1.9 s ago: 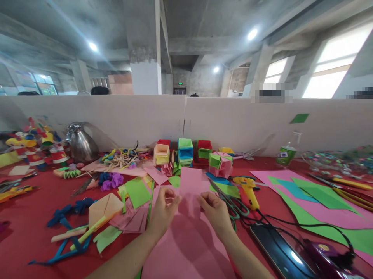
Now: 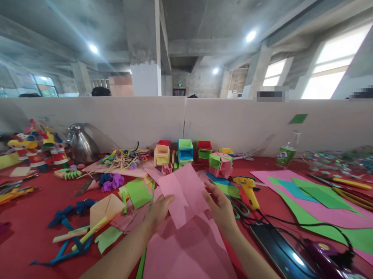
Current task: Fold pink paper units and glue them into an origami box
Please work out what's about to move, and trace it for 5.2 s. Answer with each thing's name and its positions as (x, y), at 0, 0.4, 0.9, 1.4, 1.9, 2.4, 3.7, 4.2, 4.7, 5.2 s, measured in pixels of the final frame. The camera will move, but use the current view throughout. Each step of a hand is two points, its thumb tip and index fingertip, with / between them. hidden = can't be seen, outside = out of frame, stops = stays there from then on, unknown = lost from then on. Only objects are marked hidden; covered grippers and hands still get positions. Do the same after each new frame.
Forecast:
small pink paper square: (184, 195) (177, 199) (178, 198) (182, 194) (182, 190) (182, 197) (188, 202) (180, 202) (178, 202) (179, 205)
left hand: (177, 196)/(179, 194) (175, 193)/(188, 195) (175, 191)/(181, 192) (178, 191)/(177, 198) (182, 196)/(182, 202) (181, 197)/(181, 200) (185, 206)/(189, 201) (179, 209)/(181, 202) (179, 210)/(181, 204) (180, 212)/(180, 212)
right hand: (203, 190)/(202, 185) (183, 228)/(180, 198) (186, 206)/(186, 209) (187, 206)/(191, 209) (187, 205)/(189, 207) (192, 211)/(181, 203) (190, 204)/(192, 192) (188, 203)/(191, 214) (185, 204)/(194, 215) (185, 203)/(194, 213)

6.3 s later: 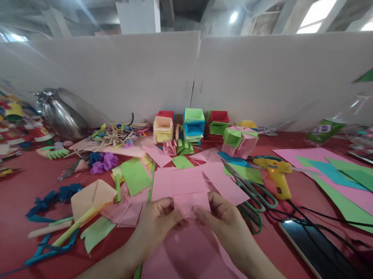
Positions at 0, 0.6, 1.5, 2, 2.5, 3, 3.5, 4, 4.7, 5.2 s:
small pink paper square: (191, 204) (191, 206) (186, 191) (191, 193) (189, 206) (190, 203) (190, 202) (187, 206) (190, 208) (190, 209)
left hand: (188, 207)/(186, 215) (187, 207)/(189, 216) (184, 200)/(184, 207) (188, 211)/(186, 218) (184, 204)/(186, 217) (177, 200)/(190, 201) (179, 201)/(177, 216) (177, 197)/(184, 209) (192, 223)/(190, 227) (193, 221)/(185, 229)
right hand: (194, 206)/(196, 207) (189, 211)/(194, 212) (191, 206)/(203, 218) (191, 212)/(195, 215) (193, 208)/(194, 213) (195, 204)/(192, 201) (192, 207)/(195, 191) (192, 216)/(192, 210) (194, 209)/(198, 214) (194, 208)/(197, 214)

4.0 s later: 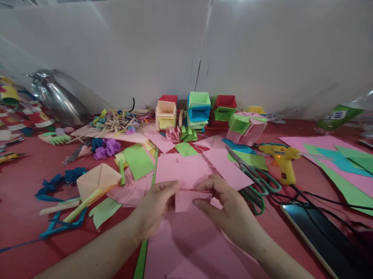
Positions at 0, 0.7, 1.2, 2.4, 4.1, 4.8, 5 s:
small pink paper square: (193, 188) (196, 190) (196, 191) (205, 187) (192, 177) stops
left hand: (182, 179)/(190, 191) (198, 204)/(196, 208) (198, 202)/(190, 209) (192, 196)/(187, 192) (191, 194)/(191, 196) (188, 186)/(191, 191) (185, 184)/(193, 187)
right hand: (198, 198)/(198, 192) (199, 191)/(203, 196) (199, 191)/(203, 196) (211, 179)/(214, 184) (193, 194)/(196, 173) (200, 198)/(191, 186) (201, 195)/(193, 182)

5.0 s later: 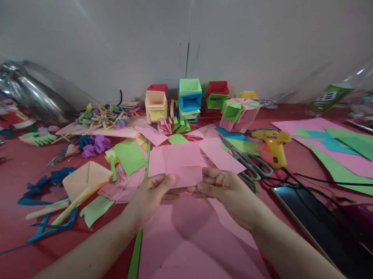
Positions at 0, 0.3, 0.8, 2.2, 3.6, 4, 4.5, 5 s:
small pink paper square: (182, 167) (184, 170) (185, 178) (185, 190) (189, 199) (185, 197) (183, 187) (188, 178)
left hand: (177, 175)/(186, 178) (176, 174)/(185, 177) (176, 174)/(176, 192) (189, 193)/(194, 184) (185, 186)/(181, 198) (181, 179)/(169, 195) (185, 178)/(184, 188) (180, 170)/(179, 166)
right hand: (193, 185)/(185, 172) (193, 184)/(194, 178) (192, 183)/(190, 185) (192, 189)/(187, 187) (192, 186)/(197, 197) (191, 190)/(193, 199) (191, 182)/(188, 181) (191, 185)/(189, 171)

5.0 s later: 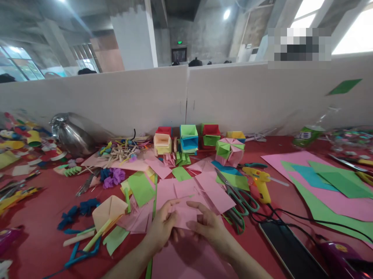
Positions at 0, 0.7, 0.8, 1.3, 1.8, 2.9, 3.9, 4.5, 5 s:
small pink paper square: (185, 213) (187, 200) (188, 201) (186, 208) (190, 224) (187, 222) (176, 214) (184, 215) (195, 225)
left hand: (179, 207)/(179, 201) (190, 211)/(188, 213) (190, 213)/(188, 216) (189, 216)/(188, 224) (190, 227)/(186, 243) (181, 216)/(179, 235) (165, 200)/(163, 216) (173, 205)/(180, 215) (190, 226)/(187, 227)
right hand: (187, 221)/(187, 206) (193, 213)/(197, 190) (192, 214)/(194, 192) (187, 220)/(189, 199) (195, 215)/(200, 226) (193, 214)/(192, 215) (191, 211)/(189, 216) (186, 229)/(182, 204) (198, 203)/(205, 222)

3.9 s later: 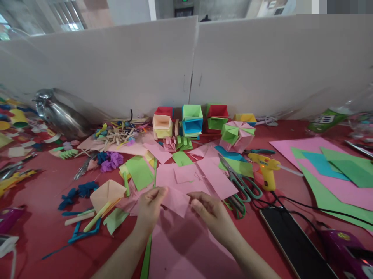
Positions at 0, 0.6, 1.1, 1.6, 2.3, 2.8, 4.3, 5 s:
small pink paper square: (176, 201) (185, 202) (196, 212) (188, 162) (183, 152) (175, 151) (185, 160) (183, 157)
left hand: (165, 186)/(163, 201) (174, 191)/(181, 201) (191, 214)/(188, 213) (183, 161)/(184, 177) (177, 150)/(184, 159) (178, 149)/(178, 151) (187, 167)/(188, 170) (185, 155)/(188, 155)
right hand: (193, 198)/(190, 203) (186, 214)/(183, 191) (201, 191)/(206, 209) (200, 179)/(194, 164) (198, 166)/(190, 168) (198, 168)/(194, 159) (199, 169)/(195, 164) (193, 200)/(199, 185)

